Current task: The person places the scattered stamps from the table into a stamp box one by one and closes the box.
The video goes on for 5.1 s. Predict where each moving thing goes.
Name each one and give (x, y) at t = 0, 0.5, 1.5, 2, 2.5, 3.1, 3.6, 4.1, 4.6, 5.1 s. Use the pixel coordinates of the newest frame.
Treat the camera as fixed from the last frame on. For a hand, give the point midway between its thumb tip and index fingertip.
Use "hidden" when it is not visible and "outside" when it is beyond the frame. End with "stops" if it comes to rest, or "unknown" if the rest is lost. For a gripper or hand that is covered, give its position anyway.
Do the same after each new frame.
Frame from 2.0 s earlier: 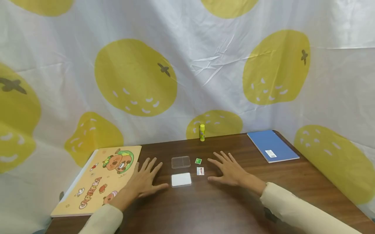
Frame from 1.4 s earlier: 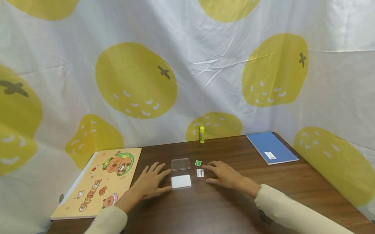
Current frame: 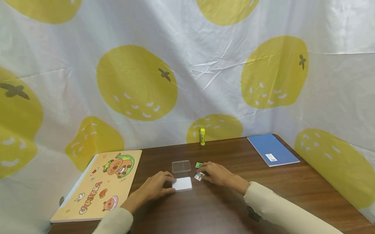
white stamp with red picture: (199, 176) (200, 176) (196, 179) (188, 181) (182, 183) (178, 184) stops
right hand: (201, 172) (201, 173) (198, 173) (191, 175) (185, 176) (182, 177) (181, 177) (181, 177) (188, 172) (197, 167)

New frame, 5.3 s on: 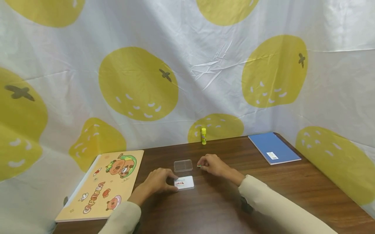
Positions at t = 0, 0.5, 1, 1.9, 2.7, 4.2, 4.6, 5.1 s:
green stamp: (200, 166) (200, 164) (200, 166) (200, 173) (200, 176) (200, 176) (196, 176) (191, 178)
right hand: (201, 164) (203, 159) (201, 163) (201, 170) (202, 173) (201, 171) (197, 172) (192, 173)

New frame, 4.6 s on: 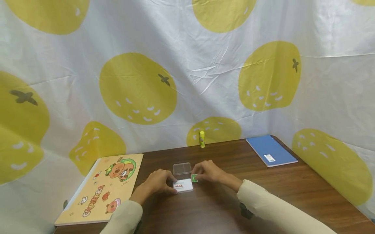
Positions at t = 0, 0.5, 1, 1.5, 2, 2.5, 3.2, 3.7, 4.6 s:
green stamp: (195, 178) (190, 180) (188, 181) (188, 182) stops
right hand: (196, 174) (191, 175) (189, 176) stops

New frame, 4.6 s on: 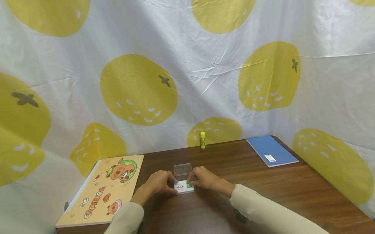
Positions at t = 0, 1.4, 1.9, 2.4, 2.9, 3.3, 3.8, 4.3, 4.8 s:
clear plastic box lid: (183, 169) (183, 169) (182, 169) (182, 169) (182, 171) (182, 171) (183, 173) (183, 176) (184, 179)
left hand: (180, 184) (175, 172) (177, 168) (179, 168) (180, 169) (180, 170) (179, 172) (180, 174) (180, 177)
right hand: (191, 179) (196, 168) (194, 165) (191, 165) (191, 166) (191, 167) (191, 169) (192, 171) (192, 174)

